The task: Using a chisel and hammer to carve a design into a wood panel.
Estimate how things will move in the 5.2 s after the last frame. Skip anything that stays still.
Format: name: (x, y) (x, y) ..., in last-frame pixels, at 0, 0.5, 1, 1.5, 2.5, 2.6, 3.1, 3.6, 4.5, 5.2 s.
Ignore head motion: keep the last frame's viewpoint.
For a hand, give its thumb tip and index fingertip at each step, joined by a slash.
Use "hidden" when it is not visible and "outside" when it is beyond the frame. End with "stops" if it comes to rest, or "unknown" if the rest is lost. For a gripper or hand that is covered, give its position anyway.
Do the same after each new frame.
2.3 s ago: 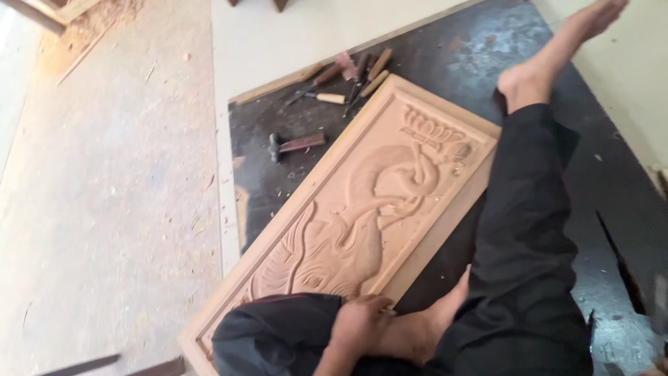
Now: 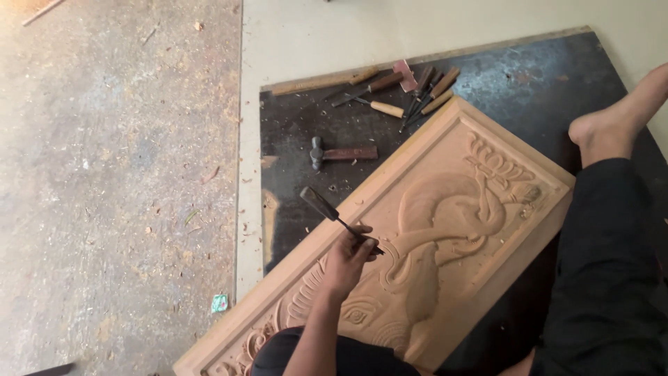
dark-handled carving chisel: (336, 217) (332, 200) (369, 198) (370, 194) (369, 196) (370, 193) (371, 196) (371, 192) (376, 197) (378, 196)
left hand: (371, 241)/(370, 232) (367, 226)/(361, 222) (388, 222)/(383, 214) stops

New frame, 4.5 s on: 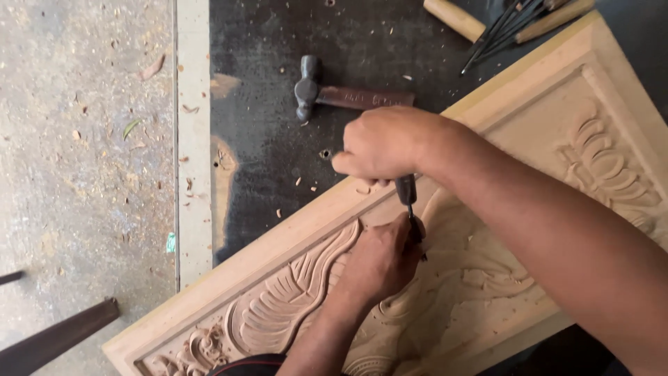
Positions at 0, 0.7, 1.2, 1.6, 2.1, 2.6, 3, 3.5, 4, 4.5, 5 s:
dark-handled carving chisel: (409, 203) (413, 203) (413, 205) (415, 208) (418, 211) (423, 214) (425, 213) (421, 228) (420, 239) (491, 268) (562, 296)
left hand: (415, 241)/(414, 229) (420, 245)/(416, 236) (420, 245)/(415, 235) (421, 250)/(418, 238) (420, 249)/(417, 237) (419, 253)/(419, 240) (420, 252)/(418, 241) (421, 252)/(416, 239) (419, 253)/(414, 244) (418, 258)/(416, 255) (428, 309)/(435, 271)
right hand: (324, 113)/(356, 154) (344, 140)/(374, 173) (342, 115)/(366, 151) (357, 134)/(377, 160) (356, 156)/(388, 181) (368, 137)/(393, 172) (386, 125)/(400, 161) (376, 169)/(417, 194) (376, 184)/(415, 208) (412, 243)/(431, 239) (557, 309)/(570, 288)

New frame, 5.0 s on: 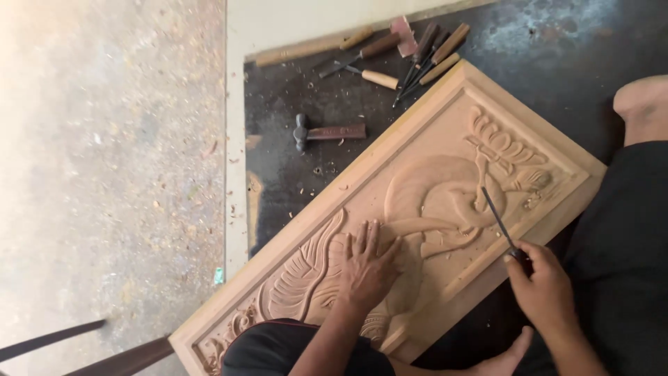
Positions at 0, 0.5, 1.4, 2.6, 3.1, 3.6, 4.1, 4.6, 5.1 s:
dark-handled carving chisel: (510, 244) (489, 265) (419, 278) (415, 272) (417, 274) (414, 272) (413, 272) (411, 273) (488, 249)
left hand: (403, 269)/(400, 237) (397, 295)/(394, 268) (401, 244)/(411, 251) (399, 240)/(406, 249) (398, 242)/(404, 249) (397, 240)/(404, 248) (394, 238)/(402, 245) (393, 240)/(400, 247) (406, 250)/(407, 239)
right hand: (508, 255)/(515, 237) (484, 271)/(492, 262) (419, 280)/(411, 254) (412, 271)/(407, 247) (412, 271)/(407, 249) (410, 271)/(404, 249) (409, 268)/(402, 246) (407, 267)/(402, 245) (486, 256)/(476, 241)

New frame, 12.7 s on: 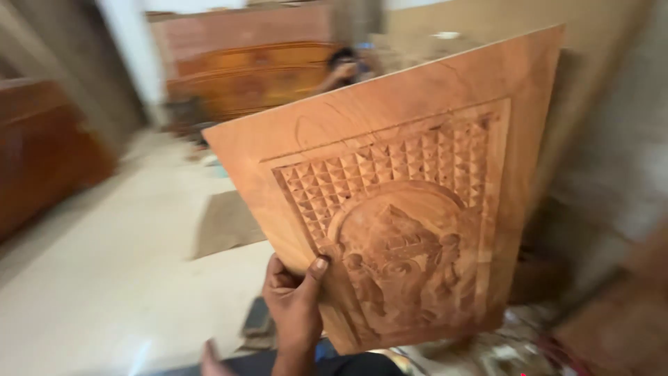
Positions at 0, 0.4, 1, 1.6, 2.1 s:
small wood panel carved with a deity and two side figures: (391, 204) (607, 244) outside outside outside
left hand: (322, 258)/(307, 244) (482, 274)/(463, 249) (541, 311)/(518, 269) (590, 356)/(570, 307) outside/(473, 355)

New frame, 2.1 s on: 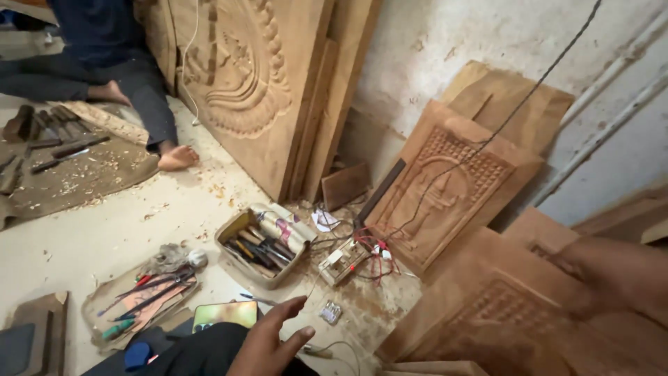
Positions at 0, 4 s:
left hand: (311, 333)/(303, 295) outside
right hand: (570, 319)/(539, 294) outside

